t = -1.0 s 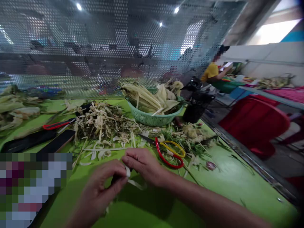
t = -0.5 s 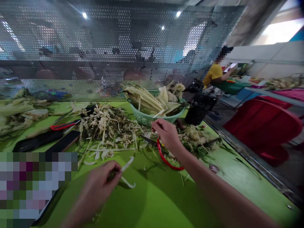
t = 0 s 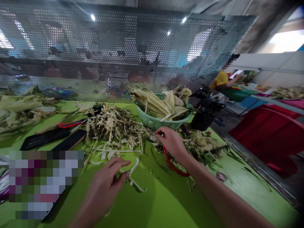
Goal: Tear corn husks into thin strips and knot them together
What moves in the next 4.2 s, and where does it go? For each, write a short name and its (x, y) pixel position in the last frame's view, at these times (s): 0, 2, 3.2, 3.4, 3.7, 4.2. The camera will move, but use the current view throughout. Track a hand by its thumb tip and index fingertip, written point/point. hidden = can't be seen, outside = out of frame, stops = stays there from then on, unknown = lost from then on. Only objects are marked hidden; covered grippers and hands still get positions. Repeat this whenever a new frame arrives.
knotted corn husk strip: (131, 174) hidden (118, 191) stops
whole corn husk with stem: (151, 104) (154, 105) (168, 83) (164, 82) (169, 87) (166, 86)
right hand: (158, 135)/(157, 136) (166, 105)/(168, 102) (173, 86)/(173, 86) unknown

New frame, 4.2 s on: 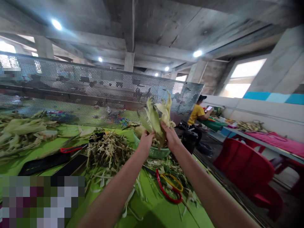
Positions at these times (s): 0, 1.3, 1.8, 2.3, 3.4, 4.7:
whole corn husk with stem: (157, 122) (156, 141) (157, 133) (144, 148) (121, 151) (130, 154)
left hand: (158, 132)/(156, 129) (151, 148)/(155, 134) (159, 145)/(157, 124) (147, 156)/(147, 145) (128, 159)/(127, 158) (141, 173)/(135, 162)
right hand: (161, 123)/(160, 122) (175, 119)/(171, 116) (160, 136)/(159, 125) (155, 152)/(150, 134) (141, 174)/(143, 167) (145, 171)/(144, 168)

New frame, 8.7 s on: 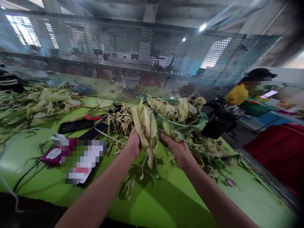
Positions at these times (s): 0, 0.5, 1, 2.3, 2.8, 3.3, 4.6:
whole corn husk with stem: (147, 130) (148, 127) (144, 136) (154, 130) (155, 128) (155, 127) (146, 135)
bunch of green outer husk leaves: (177, 132) (171, 138) (171, 136) (178, 129) (175, 138) (177, 123) (184, 132)
left hand: (147, 127)/(145, 126) (154, 135)/(146, 122) (140, 126)/(139, 125) (155, 137)/(152, 133) (165, 143)/(158, 130) (164, 143)/(155, 127) (146, 132)/(142, 129)
right hand: (162, 134)/(162, 133) (151, 146)/(154, 139) (163, 138)/(163, 152) (166, 140)/(169, 140) (163, 140)/(163, 137) (169, 142)/(170, 145) (169, 141)/(164, 140)

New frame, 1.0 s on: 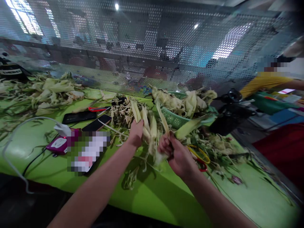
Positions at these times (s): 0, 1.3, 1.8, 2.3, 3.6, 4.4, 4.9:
whole corn husk with stem: (148, 130) (160, 124) (161, 122) (160, 120) (151, 128) (151, 123) (133, 113)
bunch of green outer husk leaves: (180, 130) (192, 123) (188, 131) (189, 116) (201, 126) (193, 133) hidden
left hand: (144, 119)/(143, 118) (160, 131)/(157, 127) (171, 138)/(164, 124) (171, 138)/(160, 121) (150, 126)/(147, 122) (158, 131)/(154, 124) (141, 118)/(137, 113)
right hand: (171, 132)/(169, 146) (172, 134)/(176, 135) (169, 135)/(169, 132) (175, 137)/(176, 140) (176, 136)/(171, 134) (170, 142)/(172, 152) unknown

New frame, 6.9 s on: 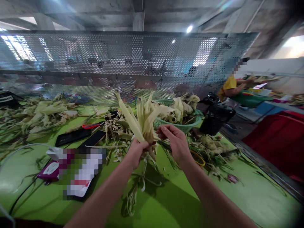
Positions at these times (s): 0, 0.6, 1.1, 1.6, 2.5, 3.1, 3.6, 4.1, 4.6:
whole corn husk with stem: (144, 124) (147, 122) (149, 123) (149, 123) (133, 120) (145, 125) (142, 125) (140, 124) (153, 130)
bunch of pale inner husk leaves: hidden hidden hidden (165, 118) (176, 135) (176, 120) (181, 126) (181, 127) (171, 119)
left hand: (153, 144)/(149, 138) (146, 140)/(144, 135) (148, 134)/(147, 135) (154, 140)/(151, 137) (141, 126)/(140, 127) (148, 133)/(147, 132) (147, 133)/(147, 133) (147, 131)/(146, 133) (159, 151)/(156, 134)
right hand: (161, 128)/(158, 130) (158, 130)/(154, 131) (157, 133)/(155, 131) (158, 131)/(158, 129) (149, 150)/(148, 166) (158, 134)/(162, 135) (160, 132)/(158, 135) (168, 131)/(172, 146) (154, 140)/(157, 132)

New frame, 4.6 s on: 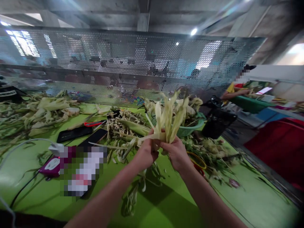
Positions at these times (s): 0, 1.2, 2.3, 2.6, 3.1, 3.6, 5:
bunch of pale inner husk leaves: (175, 120) (183, 119) (176, 121) (174, 122) (180, 121) (178, 121) (137, 126)
left hand: (161, 152)/(158, 135) (164, 143)/(159, 142) (155, 136)/(159, 148) (158, 138)/(156, 141) (161, 141)/(161, 142) (156, 137)/(159, 147) (159, 143)/(162, 147)
right hand: (157, 141)/(160, 133) (164, 135)/(165, 136) unknown

